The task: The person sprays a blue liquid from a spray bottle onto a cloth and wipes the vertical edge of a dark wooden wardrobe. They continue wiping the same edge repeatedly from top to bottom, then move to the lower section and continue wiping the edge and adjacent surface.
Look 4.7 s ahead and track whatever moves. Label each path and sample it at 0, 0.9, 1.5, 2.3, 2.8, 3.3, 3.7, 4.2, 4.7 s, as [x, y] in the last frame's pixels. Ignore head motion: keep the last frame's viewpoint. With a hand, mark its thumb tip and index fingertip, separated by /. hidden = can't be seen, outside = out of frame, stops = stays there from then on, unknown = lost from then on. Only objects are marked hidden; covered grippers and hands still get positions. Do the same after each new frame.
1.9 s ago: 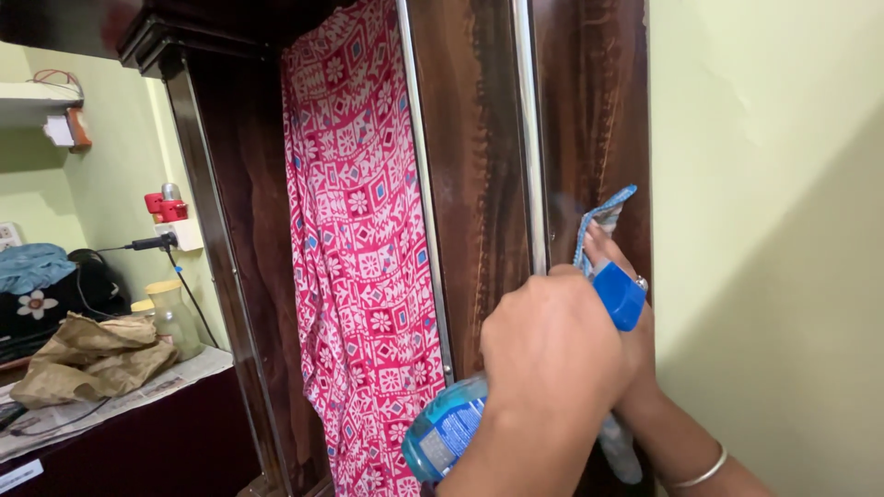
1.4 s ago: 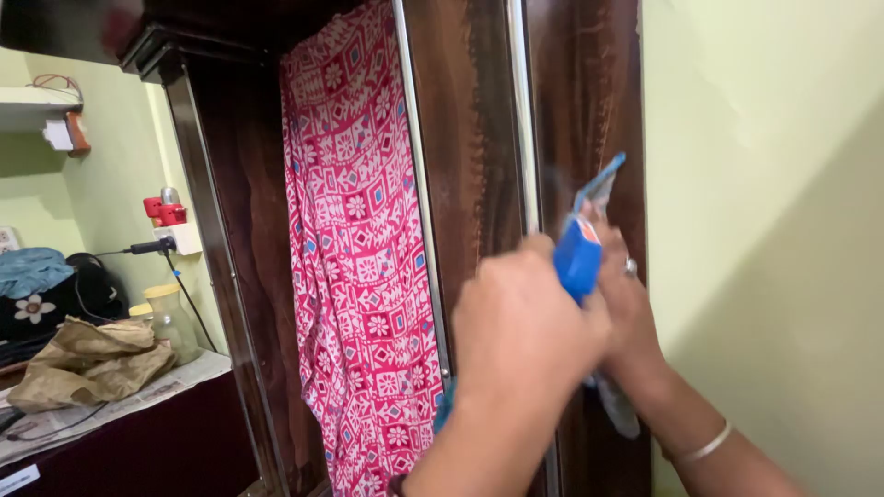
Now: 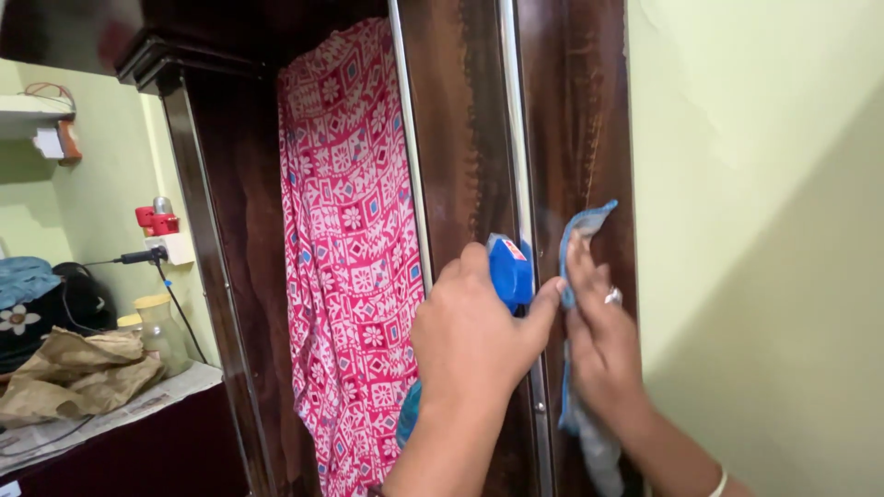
blue spray bottle: [510, 276] [502, 275] [496, 275] stops
blue-grey cleaning cloth: [570, 311] [557, 278] [559, 278] [565, 236] [555, 274] [556, 292] [562, 253] [567, 229] [588, 260]
right hand: [577, 309]/[570, 246] [561, 277]/[558, 213] [560, 285]/[559, 225] [563, 242]/[560, 176] [557, 277]/[554, 212] [559, 290]/[556, 230] [562, 251]/[564, 188] [582, 240]/[562, 165] [599, 264]/[571, 194]

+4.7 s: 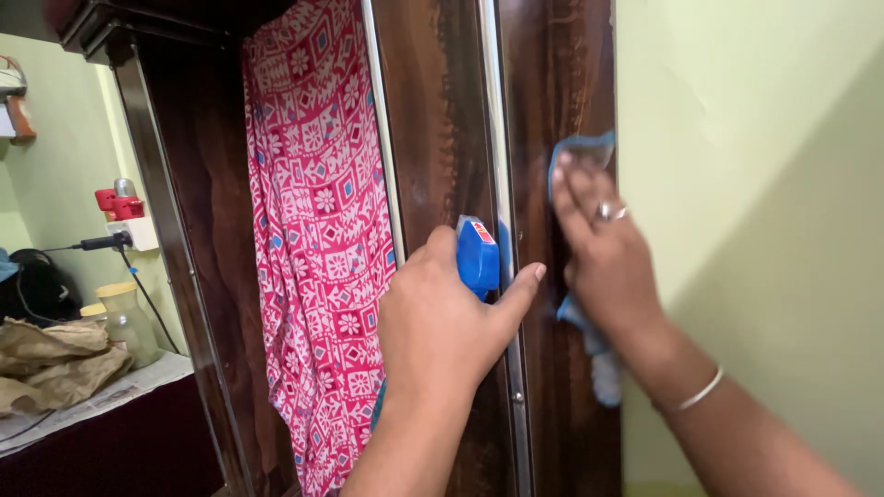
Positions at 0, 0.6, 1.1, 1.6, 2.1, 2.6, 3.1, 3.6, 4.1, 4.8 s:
blue-grey cleaning cloth: [576, 242] [582, 248] [583, 337] [585, 324] [582, 326] [581, 302] [584, 331] [584, 342] [585, 332] [581, 369]
right hand: [587, 245]/[559, 173] [568, 248]/[563, 186] [582, 317]/[566, 258] [589, 310]/[567, 255] [585, 311]/[565, 254] [581, 290]/[562, 235] [586, 316]/[563, 258] [583, 333]/[565, 274] [584, 321]/[565, 265] [582, 355]/[566, 297]

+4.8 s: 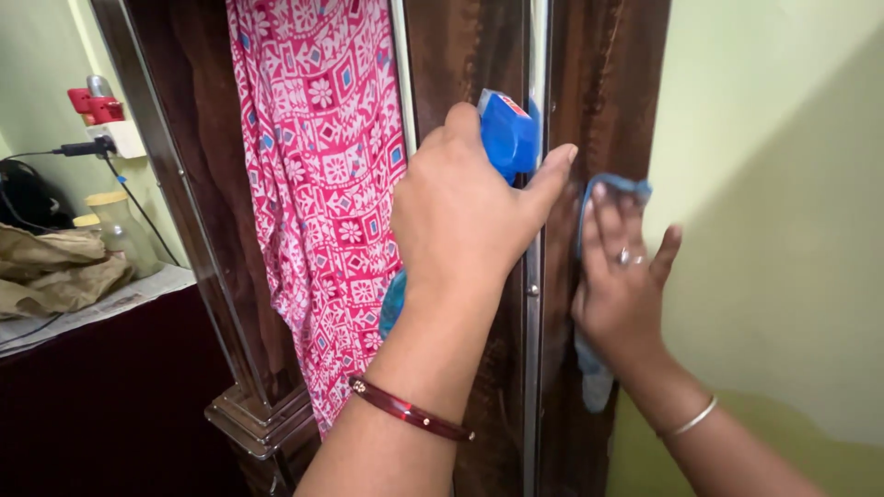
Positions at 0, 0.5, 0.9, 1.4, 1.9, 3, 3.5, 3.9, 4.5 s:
blue spray bottle: [508, 138] [510, 138] [512, 139] [518, 139] [511, 141] [507, 144] [508, 146] [515, 152] [514, 255]
blue-grey cleaning cloth: [598, 276] [599, 279] [603, 264] [607, 272] [605, 275] [598, 334] [599, 341] [603, 321] [586, 356]
left hand: [565, 151]/[475, 140] [566, 153]/[475, 141] [570, 151]/[479, 141] [573, 152]/[483, 140] [571, 155]/[479, 143] [570, 155]/[478, 148] [570, 158]/[478, 150] [575, 158]/[482, 153] [578, 256]/[502, 266]
right hand: [600, 262]/[592, 199] [599, 268]/[591, 203] [601, 255]/[596, 191] [608, 267]/[601, 200] [606, 270]/[596, 206] [602, 319]/[591, 263] [602, 330]/[591, 272] [606, 309]/[596, 249] [586, 359]/[584, 306]

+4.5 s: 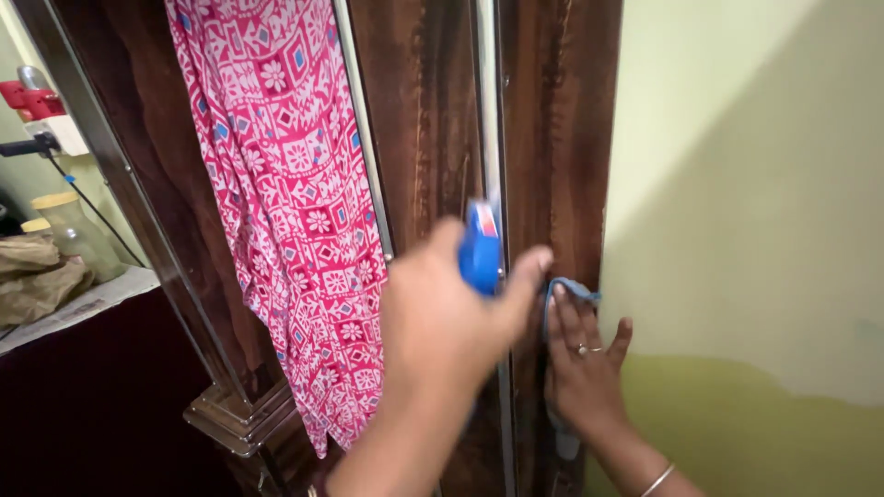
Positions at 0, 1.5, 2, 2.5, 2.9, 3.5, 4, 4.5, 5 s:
blue spray bottle: [481, 254] [619, 422] [621, 438] [606, 433] [603, 432] [603, 469] [596, 488] [598, 489] [583, 490]
blue-grey cleaning cloth: [562, 345] [609, 381] [597, 344] [587, 376] [584, 351] [585, 410] [581, 429] [576, 441] [568, 462]
left hand: [543, 254]/[470, 266] [638, 427]/[601, 430] [642, 448]/[603, 439] [636, 425]/[593, 430] [643, 432]/[590, 420] [634, 475]/[591, 446] [618, 493]/[586, 470] outside/[589, 464] outside/[573, 480]
right hand: [563, 348]/[559, 296] [613, 426]/[612, 394] [595, 393]/[590, 353] [582, 436]/[582, 392] [571, 407]/[576, 358] [575, 483]/[574, 429] [572, 490]/[572, 431] outside/[580, 474] outside

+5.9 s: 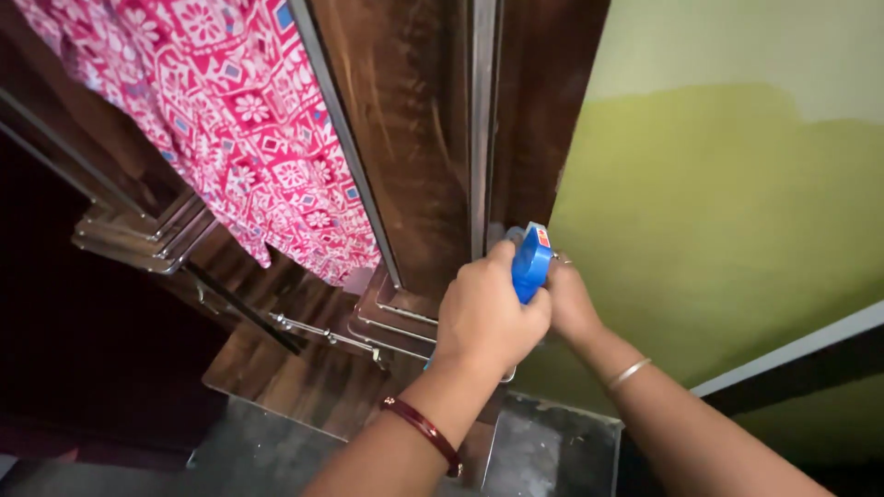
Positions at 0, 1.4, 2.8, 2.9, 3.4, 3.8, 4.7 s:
blue spray bottle: [530, 265] [531, 302] stops
blue-grey cleaning cloth: [515, 236] [547, 289] [532, 281] [527, 325] [527, 327] [535, 280] [539, 267]
left hand: [537, 285]/[515, 251] [532, 322]/[511, 310] [526, 318]/[512, 303] stops
right hand: [525, 284]/[522, 279] [561, 321]/[551, 280] [533, 290]/[536, 272] [534, 312]/[534, 294] [537, 316]/[534, 297] [536, 286]/[540, 267] [541, 272]/[546, 256]

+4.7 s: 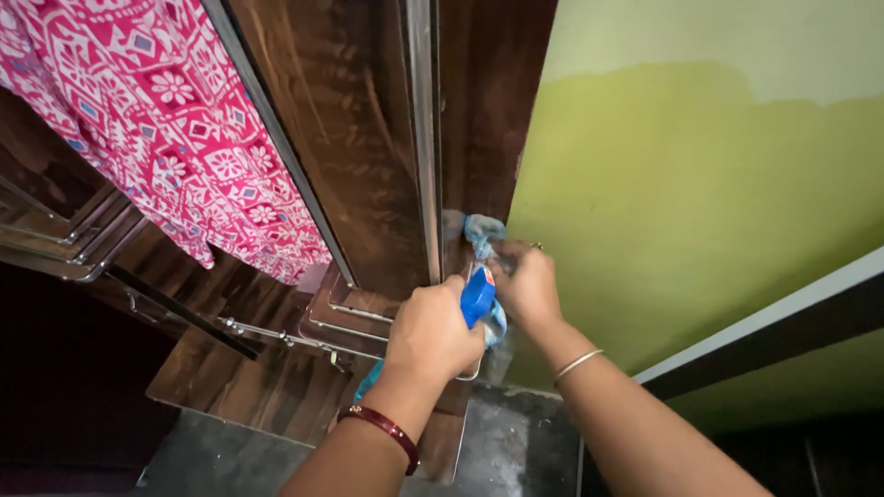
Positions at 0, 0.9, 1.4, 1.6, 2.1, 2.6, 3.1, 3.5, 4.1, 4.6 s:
blue-grey cleaning cloth: [488, 262] [492, 275] [493, 277] [495, 274] [496, 278] [495, 273] [496, 269] stops
right hand: [490, 267]/[495, 250] [494, 275]/[499, 253] [493, 278]/[498, 261] [494, 280]/[500, 262] [493, 285]/[502, 265] [495, 278]/[500, 261] [493, 279]/[501, 257] [492, 282]/[497, 256] [497, 272]/[506, 250] [500, 272]/[506, 246]

